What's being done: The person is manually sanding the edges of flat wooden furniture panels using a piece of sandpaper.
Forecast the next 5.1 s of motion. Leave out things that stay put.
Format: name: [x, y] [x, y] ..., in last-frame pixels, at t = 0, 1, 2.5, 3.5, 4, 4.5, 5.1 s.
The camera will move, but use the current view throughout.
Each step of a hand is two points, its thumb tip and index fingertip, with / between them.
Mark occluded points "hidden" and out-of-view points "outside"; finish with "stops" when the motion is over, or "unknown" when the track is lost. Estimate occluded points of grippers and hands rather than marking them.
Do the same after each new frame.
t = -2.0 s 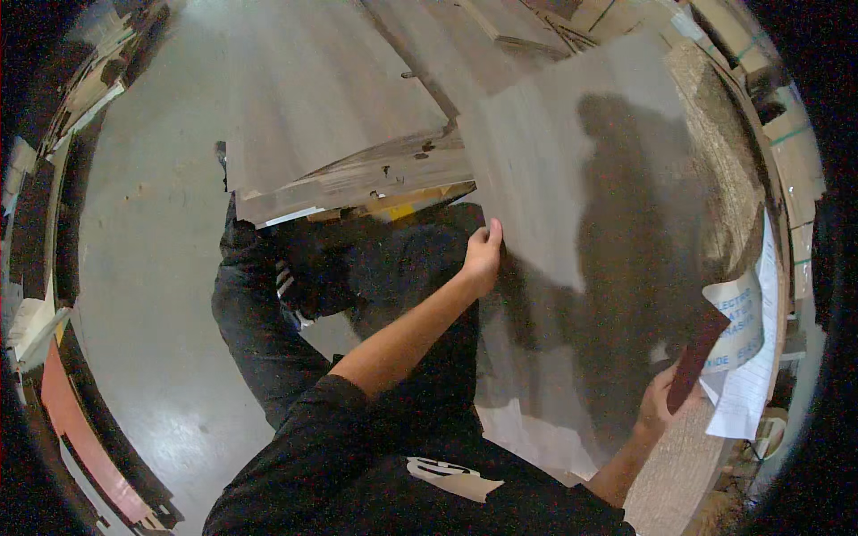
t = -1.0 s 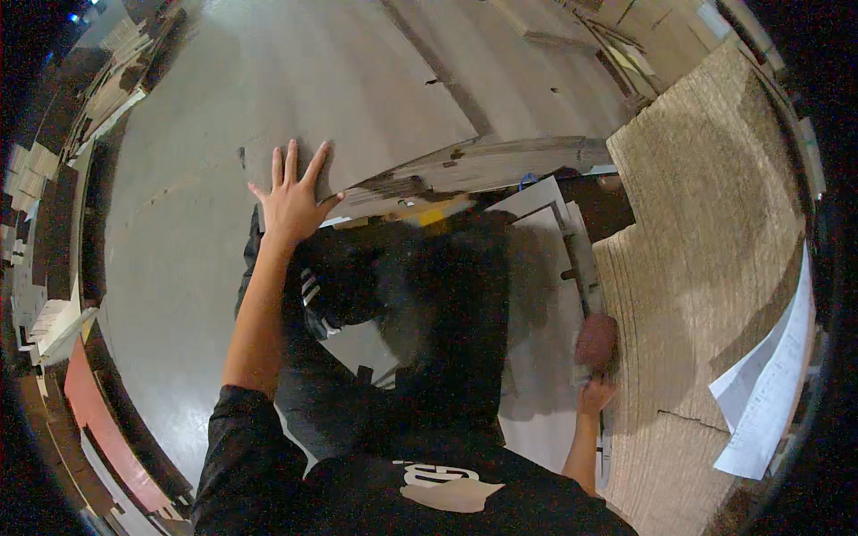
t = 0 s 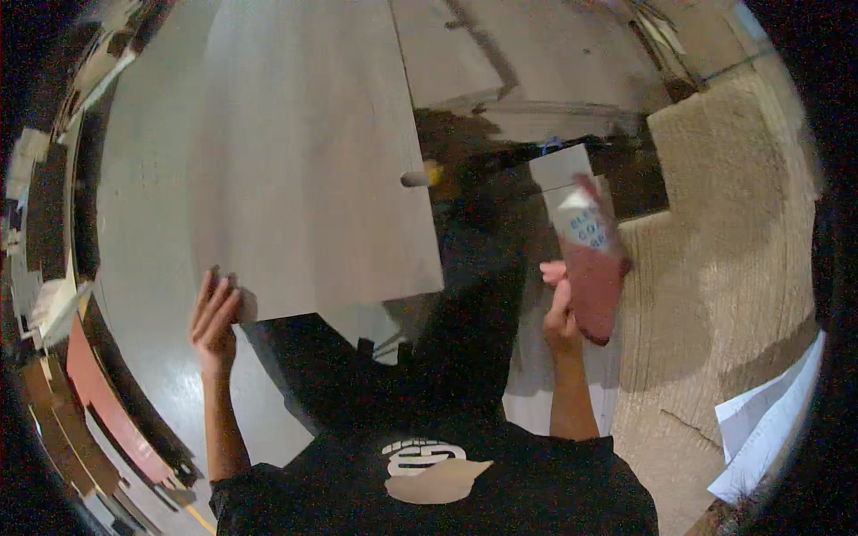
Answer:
red sandpaper sheet with printed backing: [591, 261] [432, 222] [395, 238] [468, 266] [415, 234] [457, 234] [510, 190]
grey-brown notched wooden panel: [308, 127] hidden hidden hidden [288, 155] [288, 116] [303, 112]
right hand: [559, 278]/[549, 271] [433, 281]/[422, 265] [404, 285]/[378, 258] [445, 300]/[444, 314] [471, 278]/[452, 283] [459, 277]/[439, 274] [460, 230]/[444, 225]

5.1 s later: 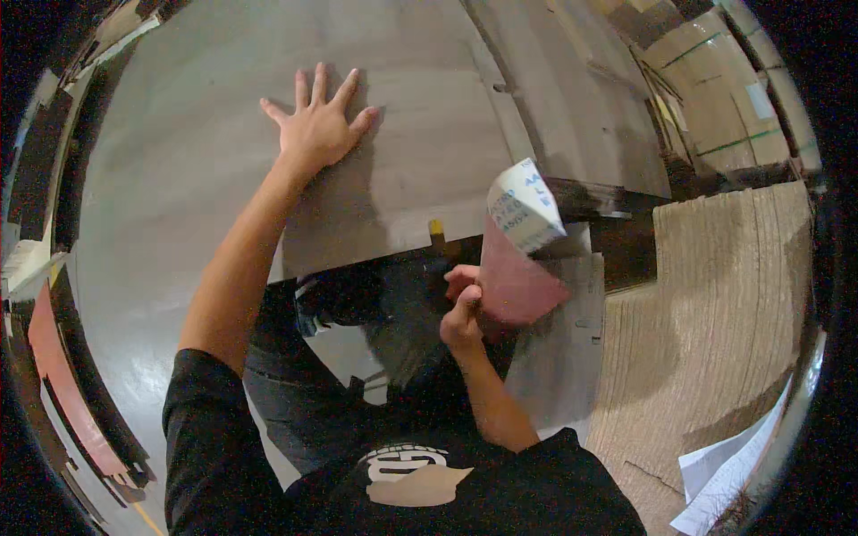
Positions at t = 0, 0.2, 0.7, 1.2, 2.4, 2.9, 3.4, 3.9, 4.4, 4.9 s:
red sandpaper sheet with printed backing: [520, 252] [509, 245] [456, 239] [452, 211] [505, 323] [464, 225] [468, 253] [453, 310] [518, 341] [466, 220]
left hand: [371, 109]/[349, 71] [396, 112]/[374, 69] [409, 106]/[371, 61] unknown
right hand: [471, 283]/[452, 274] [460, 272]/[442, 278] [422, 279]/[425, 257] [422, 259]/[425, 252] [492, 369]/[438, 374] [417, 268]/[417, 254] [412, 255]/[394, 296] [419, 313]/[381, 326] [497, 394]/[447, 373] [434, 264]/[433, 273]

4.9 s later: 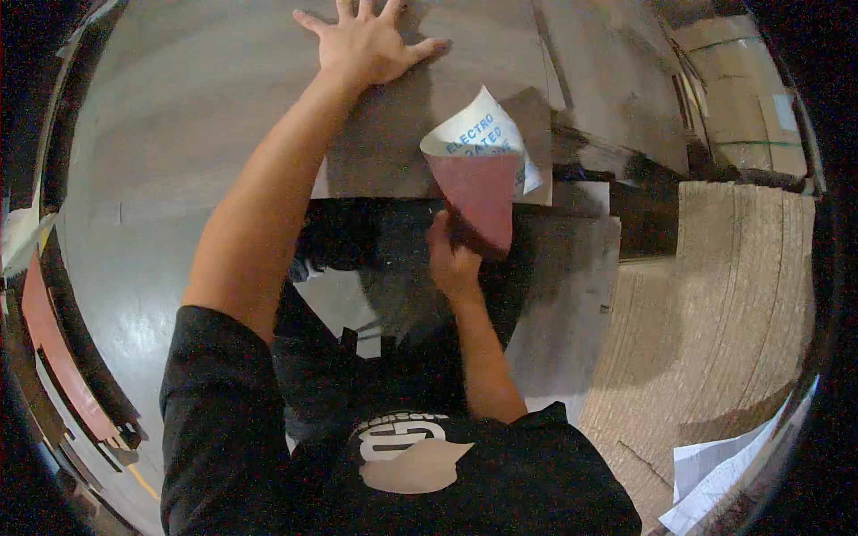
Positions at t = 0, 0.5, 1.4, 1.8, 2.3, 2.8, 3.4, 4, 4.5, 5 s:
red sandpaper sheet with printed backing: [479, 174] [511, 275] [543, 198] [547, 214] [477, 211] [462, 305] [555, 191] [362, 232] [637, 287] [582, 296]
grey-brown notched wooden panel: [328, 80] [331, 84] [326, 85] [324, 85] [319, 81] [314, 77] [348, 78] [302, 102] outside [95, 97]
right hand: [440, 219]/[438, 230] [453, 298]/[447, 306] [489, 226]/[477, 240] [495, 229]/[472, 256] [432, 229]/[436, 223] [426, 341]/[415, 351] [493, 263]/[491, 261] [385, 302]/[387, 301] [657, 345]/[641, 352] [607, 350]/[566, 361]

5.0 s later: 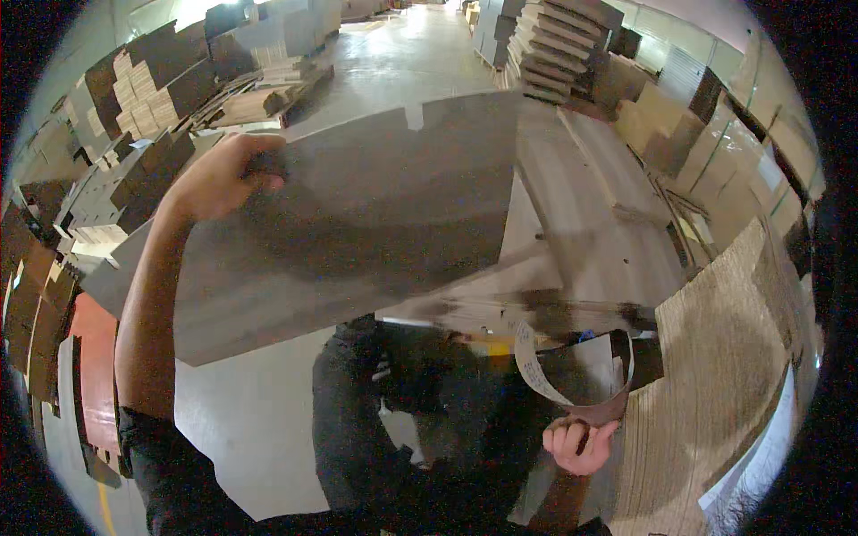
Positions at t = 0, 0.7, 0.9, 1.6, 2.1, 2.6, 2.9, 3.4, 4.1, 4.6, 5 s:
red sandpaper sheet with printed backing: [579, 395] [659, 276] [524, 218] [713, 315] [689, 419] [712, 462] [715, 484] [633, 464] [589, 427] [539, 298] [371, 388]
grey-brown notched wooden panel: [335, 228] [345, 318] [341, 328] [448, 377] [514, 347] [616, 428] [623, 448] [573, 461] [575, 437] stops
grey-brown notched wooden panel: [465, 218] [465, 218] [465, 218] [465, 218] [465, 218] [465, 218] [484, 215] [485, 230] [472, 244] [410, 284] [347, 321]
left hand: [274, 186]/[282, 155] [395, 273]/[400, 255] [427, 310]/[423, 290] [269, 319]/[275, 322] [395, 256]/[381, 273] [469, 304]/[466, 260] [453, 304]/[462, 270] [422, 312]/[439, 286] [380, 331]/[397, 315] [285, 390]/[297, 383] [235, 409]/[241, 389]
right hand: [603, 428]/[576, 448] [596, 323]/[581, 283] [516, 271]/[518, 250] [669, 381]/[684, 364] [648, 487]/[663, 460] [681, 494]/[700, 481] [683, 505]/[699, 499] [612, 487]/[620, 482] [581, 467]/[593, 451] [519, 343]/[520, 325] [402, 432]/[375, 410]

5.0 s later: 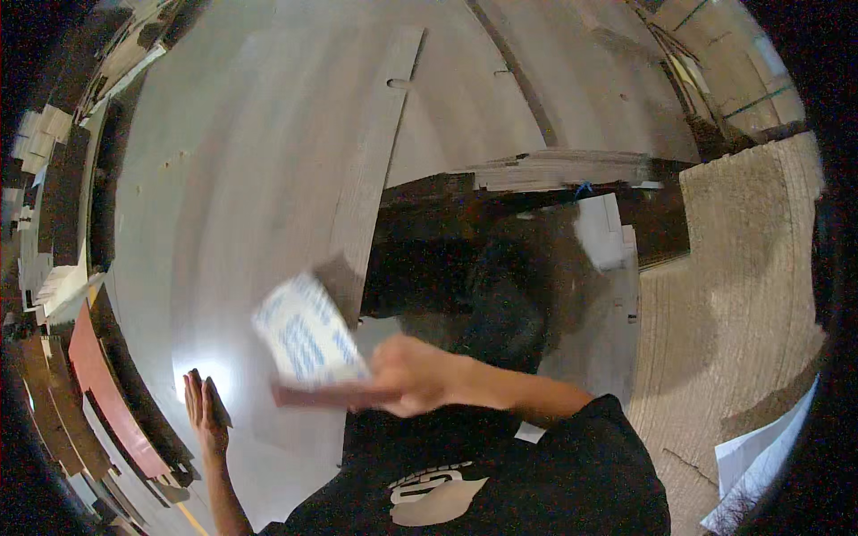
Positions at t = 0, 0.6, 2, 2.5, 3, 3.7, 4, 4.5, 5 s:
red sandpaper sheet with printed backing: [315, 348] [490, 234] [509, 246] hidden hidden hidden [779, 405] [657, 348] [631, 343]
grey-brown notched wooden panel: [275, 241] [278, 244] [64, 201] [46, 204] [246, 219] [727, 419] [704, 437] [615, 461] [644, 421]
grey-brown notched wooden panel: [456, 100] [456, 100] [456, 100] [456, 100] [456, 100] [456, 100] [389, 52] [393, 64] [343, 124]
left hand: [212, 397]/[205, 378] [198, 408]/[195, 396] unknown
right hand: [374, 388]/[327, 383] [490, 298]/[439, 280] [502, 329]/[448, 299] unknown

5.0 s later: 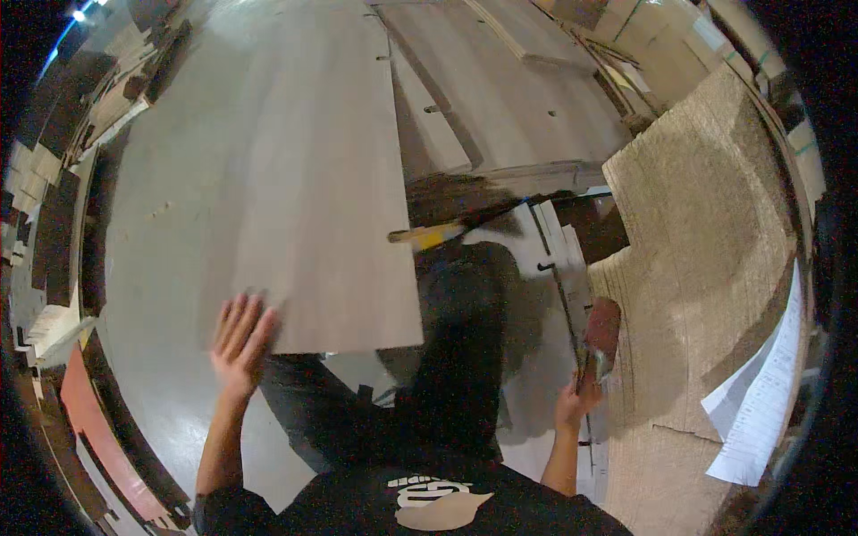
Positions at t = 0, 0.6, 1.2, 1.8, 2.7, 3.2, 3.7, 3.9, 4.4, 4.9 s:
red sandpaper sheet with printed backing: [601, 338] [537, 277] hidden [179, 264] [699, 333] [604, 326] [575, 277] [579, 233] [570, 126] [515, 144]
grey-brown notched wooden panel: [311, 174] [124, 158] [244, 220] [433, 264] [591, 349] [542, 382] stops
grey-brown notched wooden panel: [429, 127] [429, 127] [429, 127] [429, 127] [354, 110] [332, 170] [148, 156] [102, 157] [233, 258] [295, 282]
left hand: [261, 333]/[269, 308] [74, 369]/[73, 355] [144, 375]/[146, 381] [154, 280]/[154, 272] [375, 223]/[373, 173] [308, 306]/[327, 278] [100, 335]/[103, 329] [61, 369]/[63, 354] [142, 435]/[144, 424] [169, 431]/[173, 426]
right hand: [587, 377]/[596, 360] [526, 315]/[529, 296] [148, 141]/[50, 122] [260, 302]/[254, 241] [659, 387]/[666, 379] [581, 359]/[585, 353] [565, 320]/[573, 299] [554, 283]/[557, 261] [522, 147]/[521, 132] [490, 163]/[479, 190]

